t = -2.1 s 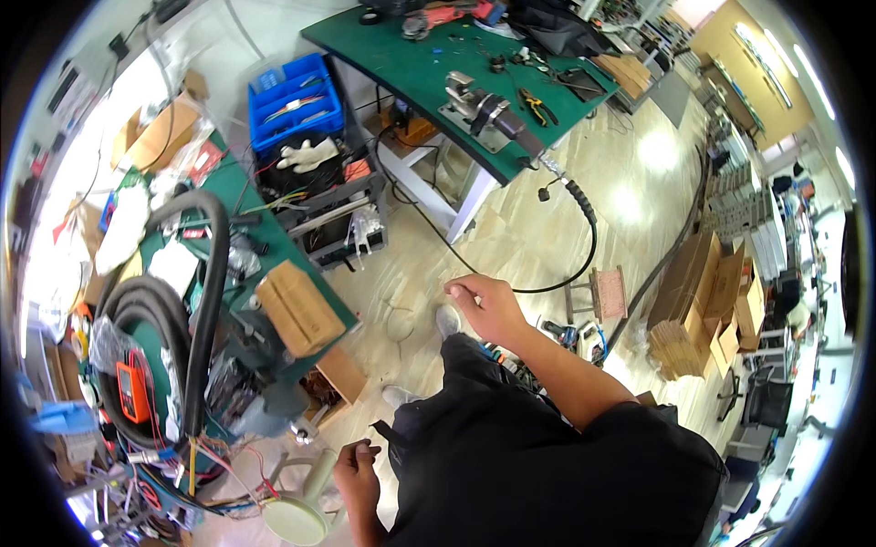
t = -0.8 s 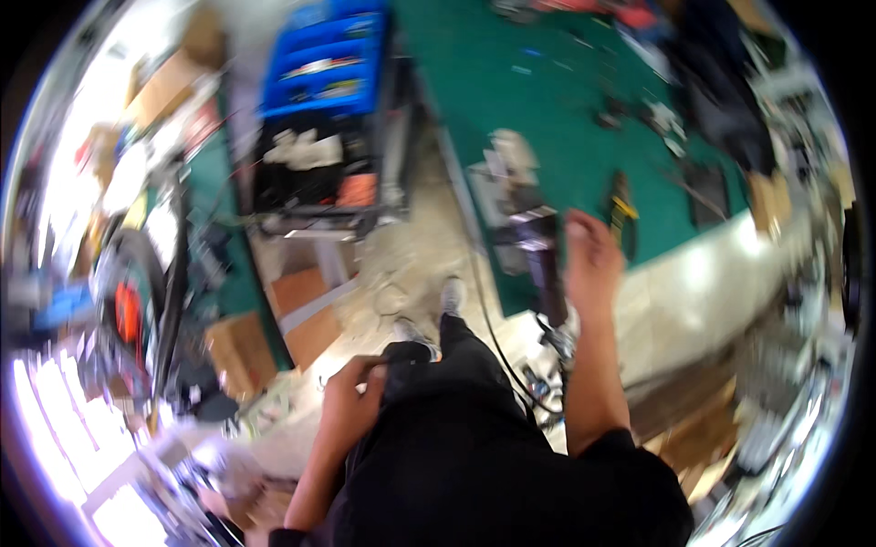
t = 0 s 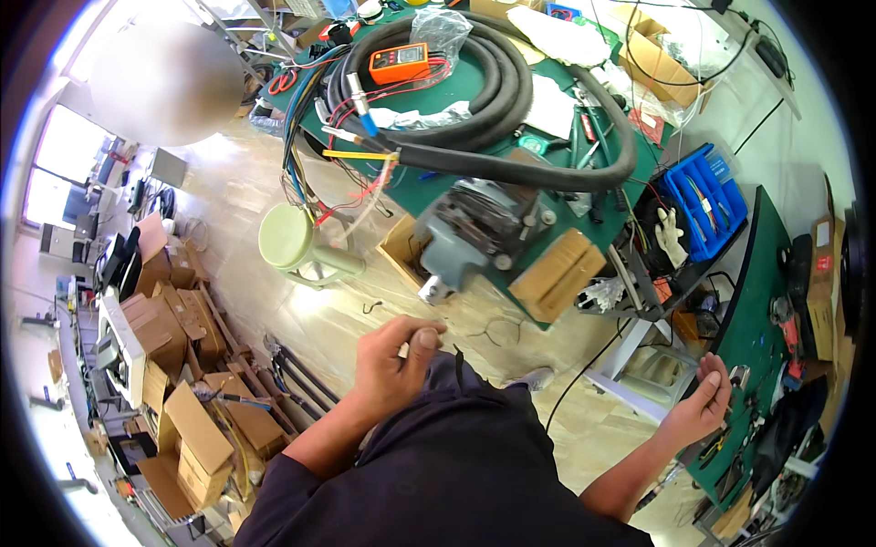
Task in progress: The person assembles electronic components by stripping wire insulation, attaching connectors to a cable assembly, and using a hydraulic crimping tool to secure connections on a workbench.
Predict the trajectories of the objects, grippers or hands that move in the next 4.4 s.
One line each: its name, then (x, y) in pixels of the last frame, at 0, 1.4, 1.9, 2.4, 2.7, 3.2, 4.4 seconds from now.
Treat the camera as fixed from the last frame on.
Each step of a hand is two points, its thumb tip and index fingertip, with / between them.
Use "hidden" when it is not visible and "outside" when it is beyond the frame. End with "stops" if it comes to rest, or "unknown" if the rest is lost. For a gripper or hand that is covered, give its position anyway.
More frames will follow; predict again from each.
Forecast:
left hand: (433, 331)/(437, 328) (353, 136)/(375, 143) (354, 140)/(373, 150) (358, 156)/(371, 153) (356, 162)/(368, 164) (363, 181)/(371, 160) (360, 164)/(367, 144)
right hand: (717, 375)/(714, 358) (369, 179)/(375, 153) (374, 168)/(377, 159) (377, 168)/(380, 161) (377, 166)/(378, 161) (379, 169)/(380, 163) (380, 173)/(382, 156)

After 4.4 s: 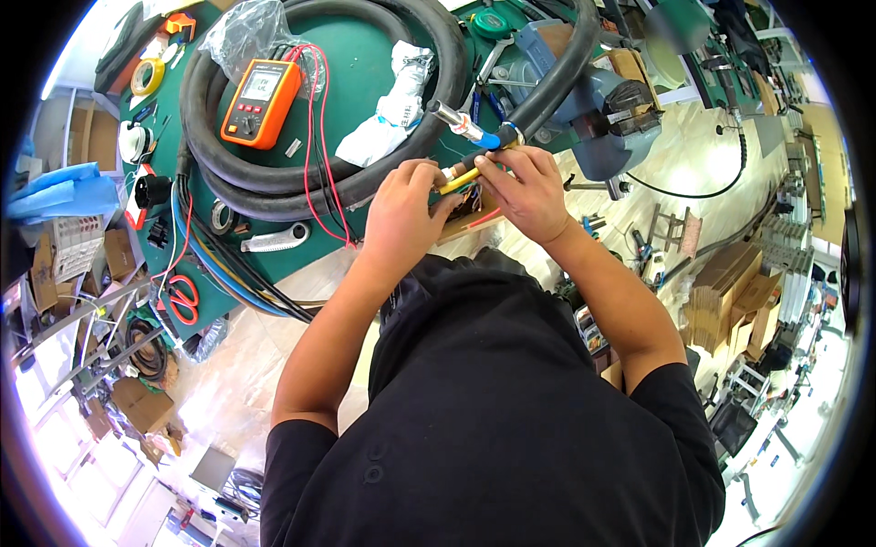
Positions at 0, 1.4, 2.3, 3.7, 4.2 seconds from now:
silver utility knife: (275, 241) (275, 241) (273, 241) (420, 283) (506, 251)
left hand: (454, 198)/(437, 175) (453, 192)/(439, 170) (282, 245)/(294, 251) (411, 298)/(441, 259) (432, 221)/(421, 203)
right hand: (487, 176)/(481, 159) (496, 199)/(490, 193) (484, 229)/(478, 221) (439, 316)/(410, 292) (516, 264)/(503, 265)

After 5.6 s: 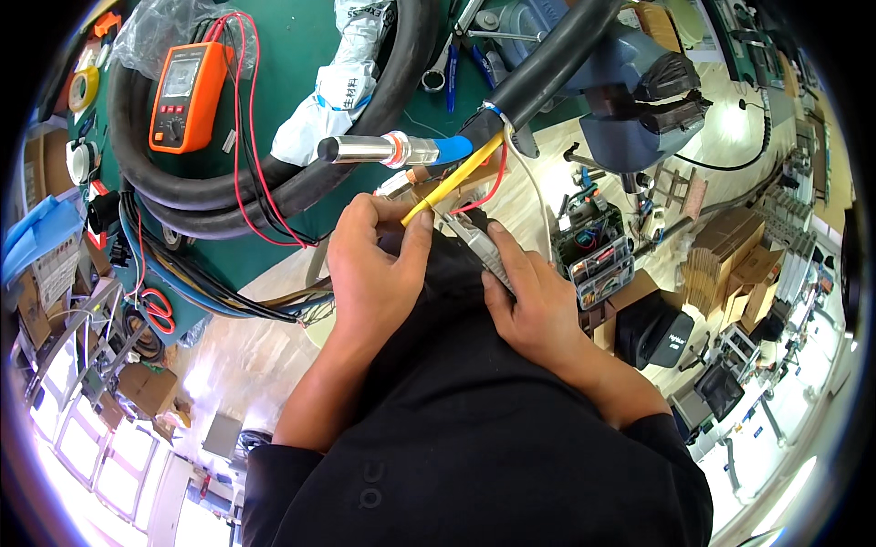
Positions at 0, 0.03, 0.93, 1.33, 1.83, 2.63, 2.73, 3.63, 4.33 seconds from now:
silver utility knife: (482, 249) (482, 249) (480, 239) (483, 241) (484, 240) (521, 122) (479, 100) (441, 162) (553, 177)
thick black cable with colored wires and metal connectors: (483, 130) (483, 131) (487, 130) (491, 128) (492, 127) (477, 141) (447, 157) (478, 133) (477, 136)
left hand: (423, 219)/(403, 216) (423, 221)/(403, 217) (413, 215)/(391, 179) (408, 211)/(395, 178) (409, 209)/(395, 177) (374, 208)/(375, 176) (314, 186)/(373, 171) (388, 195)/(406, 184) (453, 205)/(417, 202)
right hand: (491, 279)/(493, 225) (491, 279)/(493, 226) (477, 262)/(485, 211) (478, 263)/(486, 211) (481, 264)/(487, 213) (482, 167)/(490, 134) (448, 153)/(454, 123) (431, 202)/(428, 165) (527, 187)/(516, 177)

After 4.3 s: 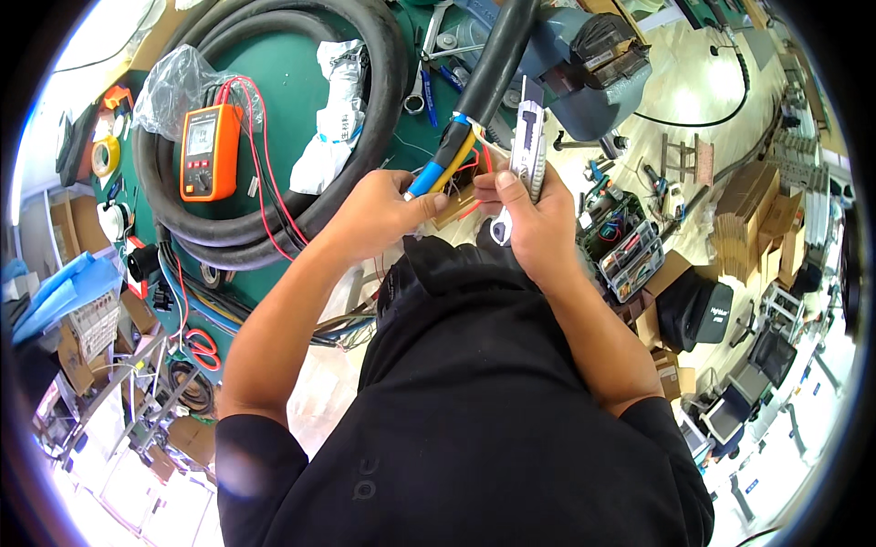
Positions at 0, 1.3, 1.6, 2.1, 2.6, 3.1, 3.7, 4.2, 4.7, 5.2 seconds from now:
silver utility knife: (526, 157) (525, 140) (520, 136) (510, 131) (501, 130) (497, 133) (497, 134) (498, 135) stops
thick black cable with colored wires and metal connectors: (454, 139) (498, 114) (489, 116) (485, 117) (475, 125) stops
left hand: (448, 203)/(420, 210) (447, 142)/(470, 186) (447, 143)/(456, 188) (435, 137)/(453, 193) (433, 138)/(452, 194) (426, 132)/(458, 185) (412, 131)/(451, 193) (391, 126)/(448, 184) (419, 155)/(443, 203) (414, 164)/(443, 198)
right hand: (504, 171)/(496, 167) (480, 158)/(477, 155) (479, 163)/(480, 151) (465, 160)/(481, 146) (461, 168)/(477, 150) (460, 167)/(469, 156) (459, 165)/(472, 156) (461, 169)/(468, 157) (457, 168)/(463, 157) (464, 168)/(463, 164)

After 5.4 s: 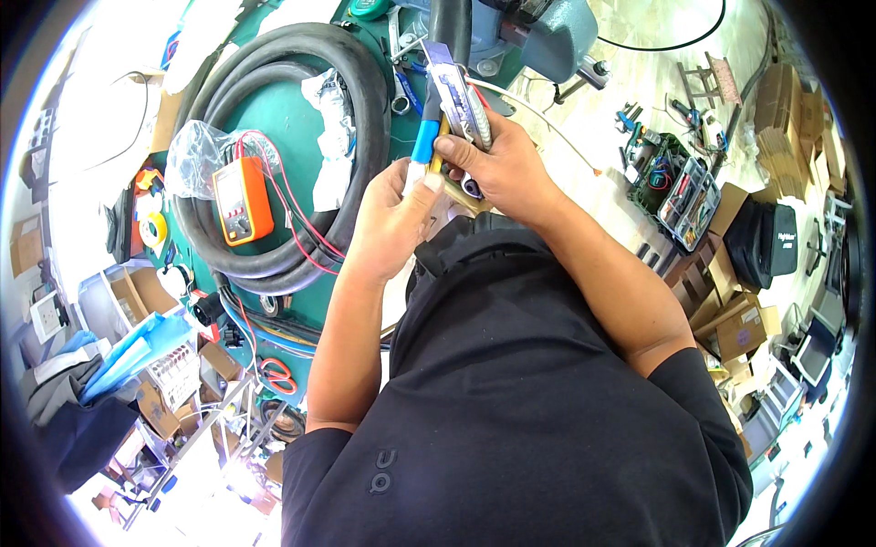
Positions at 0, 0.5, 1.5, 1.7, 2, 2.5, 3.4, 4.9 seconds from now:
silver utility knife: (463, 107) (503, 164) (501, 191) (500, 190) (499, 189) (493, 190) stops
left hand: (423, 163)/(438, 176) (438, 184)/(437, 181) (432, 193)/(439, 184) (432, 192)/(436, 183) (433, 191)/(435, 179) (415, 172)/(432, 181) (348, 155)/(425, 189) (347, 163)/(425, 181)
right hand: (435, 142)/(442, 142) (496, 192)/(502, 163) (505, 210)/(503, 171) (505, 209)/(503, 171) (504, 208)/(503, 171) (500, 208)/(504, 174) (498, 204)/(502, 170) (494, 202)/(500, 172)

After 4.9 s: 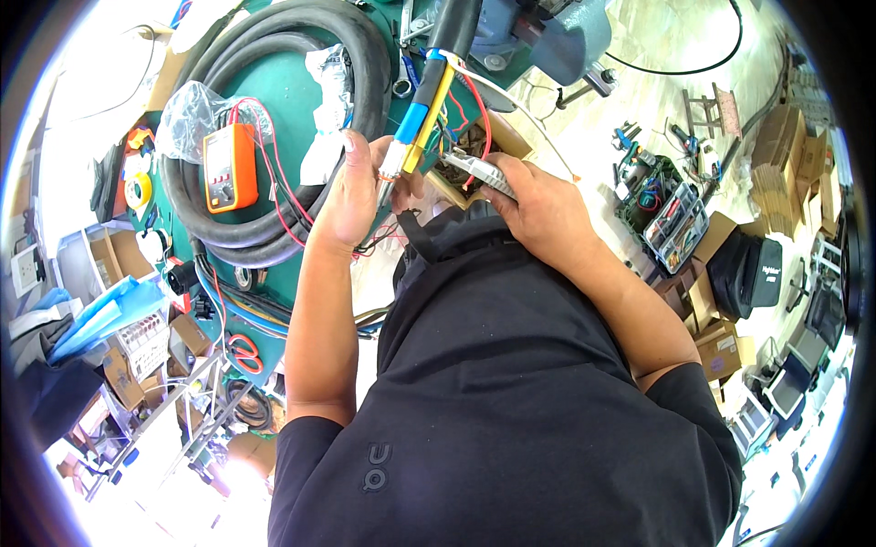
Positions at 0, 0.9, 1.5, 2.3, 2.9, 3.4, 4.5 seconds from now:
silver utility knife: (483, 174) (499, 161) (497, 162) (491, 168) stops
left hand: (342, 131)/(418, 163) (405, 124)/(431, 161) (400, 105)/(431, 157) (383, 116)/(430, 148) (381, 119)/(424, 148) (370, 119)/(419, 143) (409, 155)/(415, 151)

